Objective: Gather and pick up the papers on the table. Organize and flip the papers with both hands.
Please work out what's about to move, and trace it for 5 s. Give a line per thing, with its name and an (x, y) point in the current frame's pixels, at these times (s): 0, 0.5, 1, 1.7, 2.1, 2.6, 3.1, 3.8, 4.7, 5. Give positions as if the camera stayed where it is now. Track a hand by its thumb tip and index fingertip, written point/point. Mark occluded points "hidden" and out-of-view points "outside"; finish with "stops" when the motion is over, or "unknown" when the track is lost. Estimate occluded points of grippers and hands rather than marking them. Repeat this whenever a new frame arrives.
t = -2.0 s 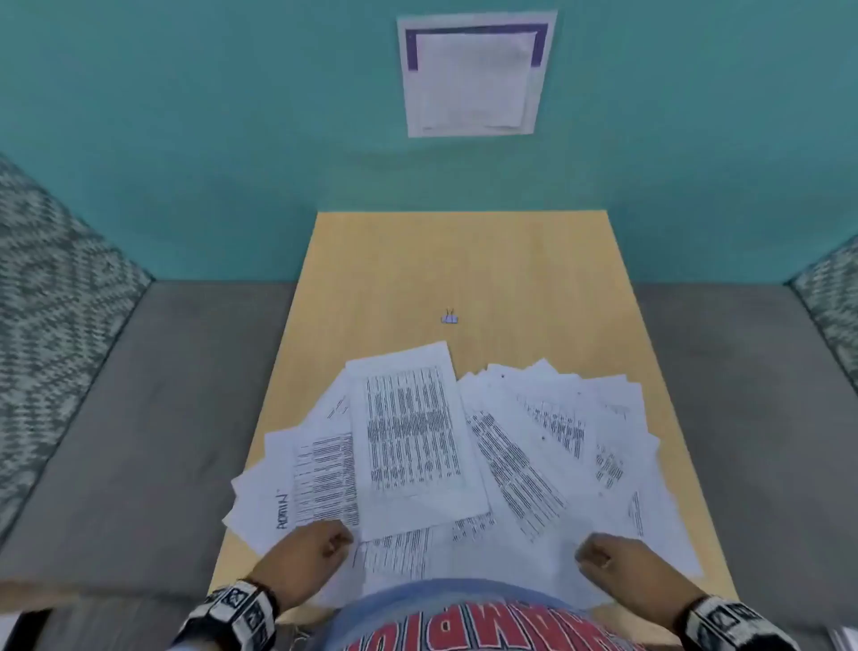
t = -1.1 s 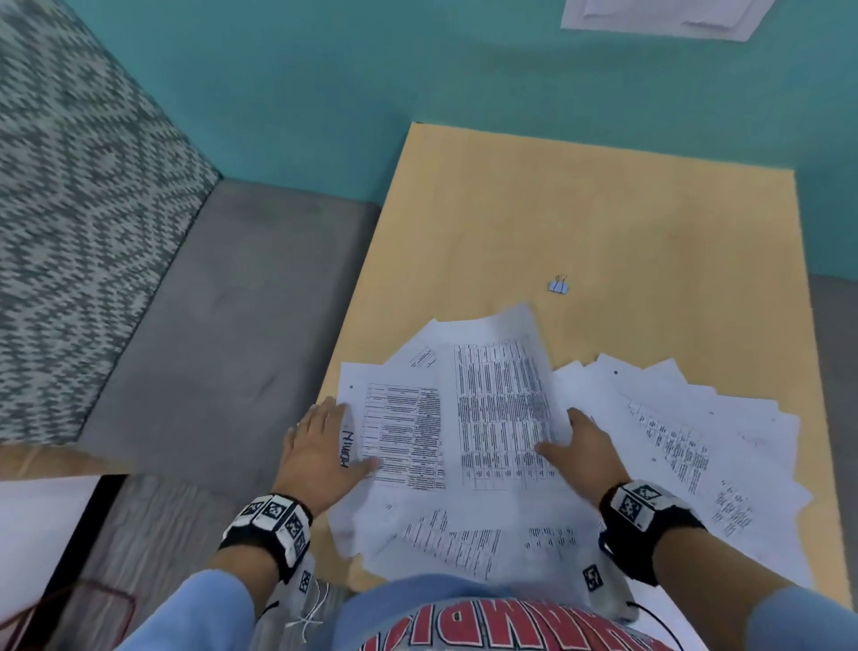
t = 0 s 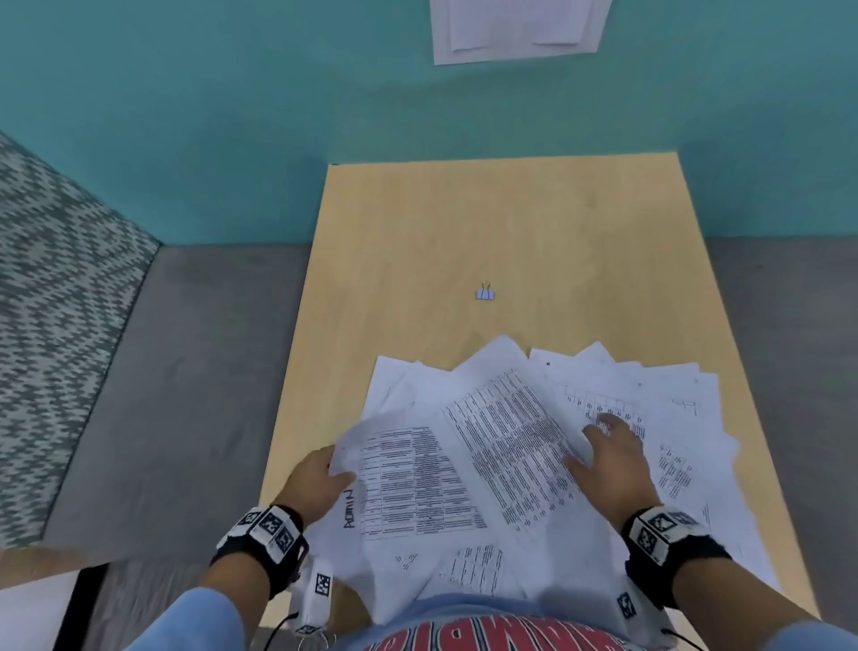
stack of printed papers: (459, 472) (462, 476) (461, 444) (447, 416) (464, 359) (504, 387) (505, 439) (529, 392) hidden hidden
left hand: (350, 473)/(359, 460) (376, 482)/(363, 453) (340, 465)/(340, 444) (313, 453)/(320, 433) (340, 405)/(350, 388) (405, 420)/(401, 391) (452, 474)/(437, 429) (440, 442)/(433, 401) unknown
right hand: (568, 465)/(583, 447) (546, 464)/(561, 458) (592, 454)/(594, 427) (616, 454)/(621, 420) (606, 426)/(609, 393) (599, 423)/(587, 384) (563, 462)/(559, 424) (622, 437)/(608, 424) unknown

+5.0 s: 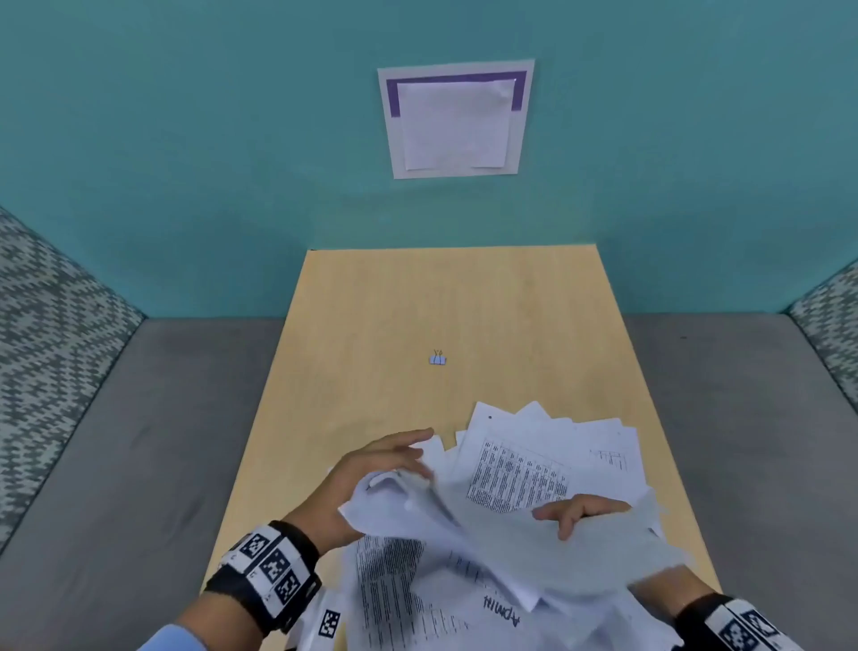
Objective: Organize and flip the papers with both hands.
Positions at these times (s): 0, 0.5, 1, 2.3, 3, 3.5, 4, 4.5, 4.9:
stack of printed papers: hidden (502, 459) (493, 456) (461, 477) (471, 461) (458, 476) (450, 476) (495, 483) (498, 439)

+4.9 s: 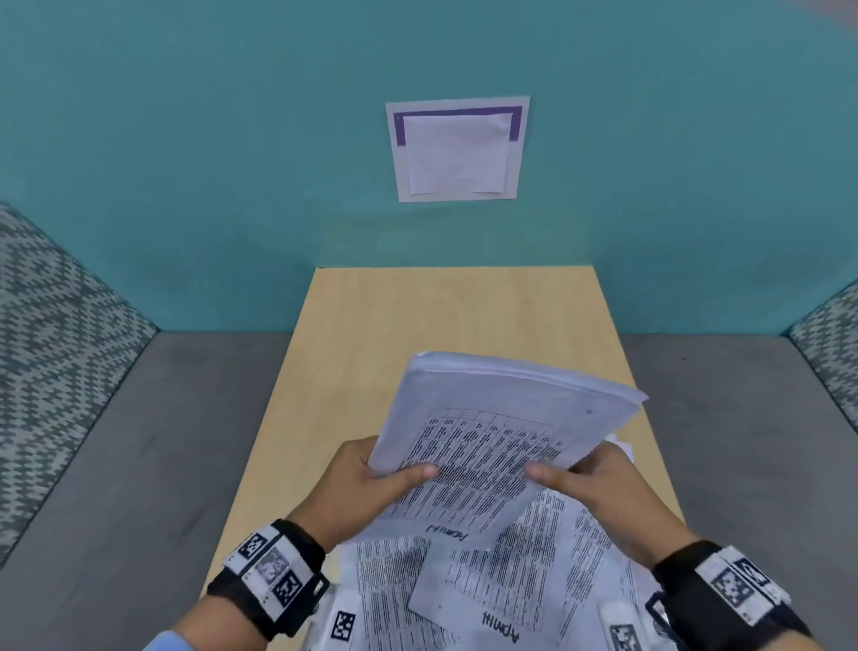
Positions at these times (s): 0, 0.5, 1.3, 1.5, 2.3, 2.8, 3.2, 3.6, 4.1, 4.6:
stack of printed papers: (489, 443) (460, 464) (451, 497) (416, 460) (364, 456) (345, 467) (339, 473) (338, 477) (332, 481) (337, 488)
second bunch of printed papers: (509, 564) (509, 564) (509, 564) (528, 548) (569, 556) (594, 556) (608, 570) (585, 543) (633, 525) (648, 494)
left hand: (433, 472)/(394, 488) (423, 473)/(419, 463) (421, 502)/(418, 489) (392, 466)/(373, 483) (339, 461)/(334, 461) (320, 473)/(312, 474) (310, 477)/(303, 483) (306, 477)/(300, 491) (300, 465)/(293, 470) (308, 463)/(299, 472)
right hand: (531, 472)/(527, 437) (503, 473)/(497, 465) (501, 524)/(507, 519) (549, 539)/(597, 571) (594, 577)/(650, 563) (639, 551)/(639, 545) (637, 576)/(646, 561) (641, 568)/(647, 547) (694, 504)/(691, 498) (694, 481)/(698, 495)

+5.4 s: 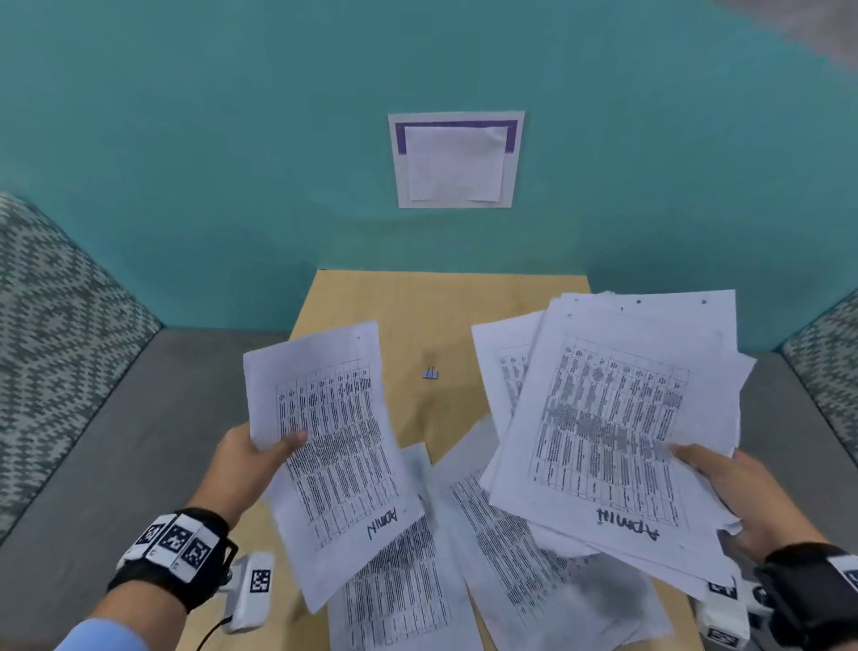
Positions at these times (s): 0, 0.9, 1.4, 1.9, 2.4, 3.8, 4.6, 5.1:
stack of printed papers: (332, 456) (475, 427) (459, 457) (447, 455) (437, 451) (467, 427) (447, 467) (428, 467)
left hand: (306, 431)/(296, 435) (391, 448)/(385, 408) (391, 462)/(394, 464) (384, 465)/(380, 435) (370, 450)/(362, 413) (382, 457)/(381, 425) (357, 468)/(363, 464) (372, 452)/(379, 450)
right hand: (671, 446)/(667, 449) (535, 458)/(552, 460) (510, 464)/(516, 446) (507, 470)/(511, 451) (491, 455)/(501, 428) (537, 463)/(543, 456) (540, 473)/(533, 463) (469, 481)/(471, 418)

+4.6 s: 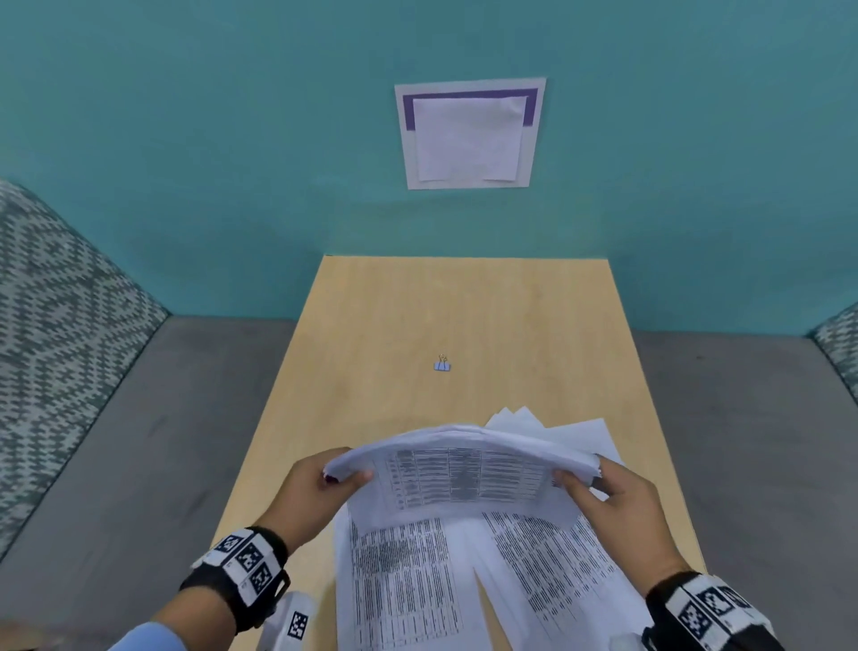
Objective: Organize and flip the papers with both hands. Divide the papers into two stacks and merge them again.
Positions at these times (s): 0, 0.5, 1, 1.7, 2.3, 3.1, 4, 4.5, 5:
stack of printed papers: (463, 472) (443, 477) (440, 452) (435, 472) (420, 477) (278, 461) (345, 446) (344, 457) (334, 454)
third bunch of printed papers: (405, 580) (405, 580) (405, 580) (405, 580) (405, 580) (361, 579) (542, 566) (528, 534) (537, 529)
left hand: (367, 472)/(373, 468) (382, 460)/(390, 458) (366, 435)/(344, 398) (406, 478)/(400, 454) (385, 488)/(370, 498) (255, 471)/(250, 462) (323, 458)/(315, 453) (320, 467)/(312, 466) (310, 460)/(303, 462)
right hand: (563, 480)/(557, 471) (488, 492)/(489, 423) (507, 441)/(504, 446) (461, 470)/(472, 473) (448, 478)/(456, 475) (411, 608)/(427, 594) (554, 538)/(588, 476) (557, 549)/(578, 491) (584, 548)/(591, 519)

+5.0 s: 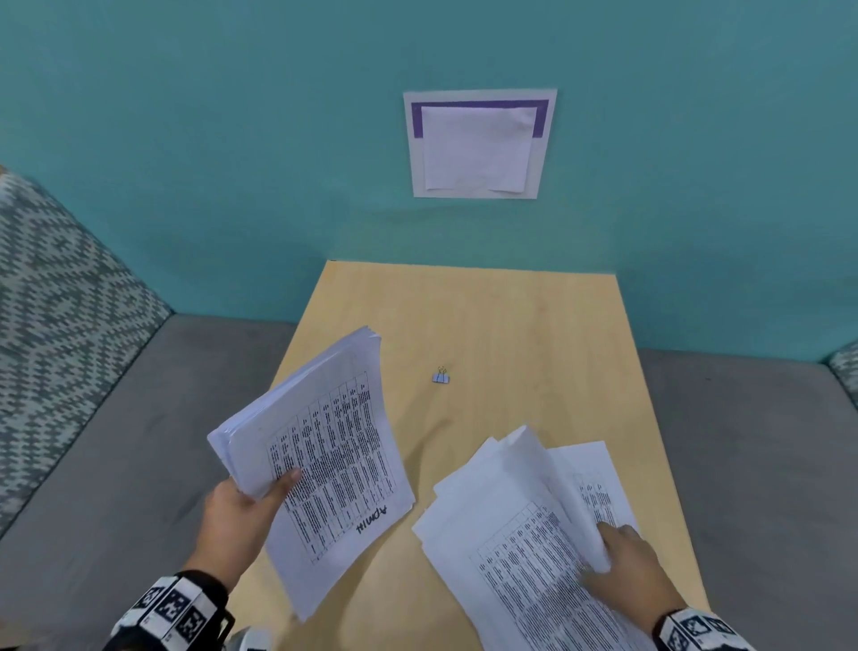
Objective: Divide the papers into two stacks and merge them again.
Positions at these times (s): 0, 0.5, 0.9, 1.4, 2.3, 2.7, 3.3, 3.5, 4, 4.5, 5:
stack of printed papers: (322, 467) (298, 471) (298, 477) (442, 493) (431, 520) (430, 514) (426, 505) (441, 476) (432, 493) (431, 505) (394, 493)
third bunch of printed papers: (530, 557) (533, 559) (536, 517) hidden hidden hidden hidden hidden hidden hidden hidden
left hand: (296, 473)/(288, 474) (269, 478)/(261, 484) (271, 472)/(265, 473) (379, 499)/(371, 446) (370, 510)/(369, 488) (359, 495)/(359, 472) (340, 464)/(349, 474) (321, 467)/(329, 459) (341, 501)/(333, 518) (329, 497)/(348, 500) (317, 479)/(311, 468)
right hand: (580, 579)/(588, 548) (581, 535)/(585, 548) (609, 500)/(601, 482) (493, 496)/(488, 469) (487, 517)/(488, 490) (486, 513)/(488, 491) (528, 502)/(566, 455) (553, 487)/(554, 491) (521, 506)/(512, 495) (536, 499)/(531, 486) (454, 484)/(457, 497)

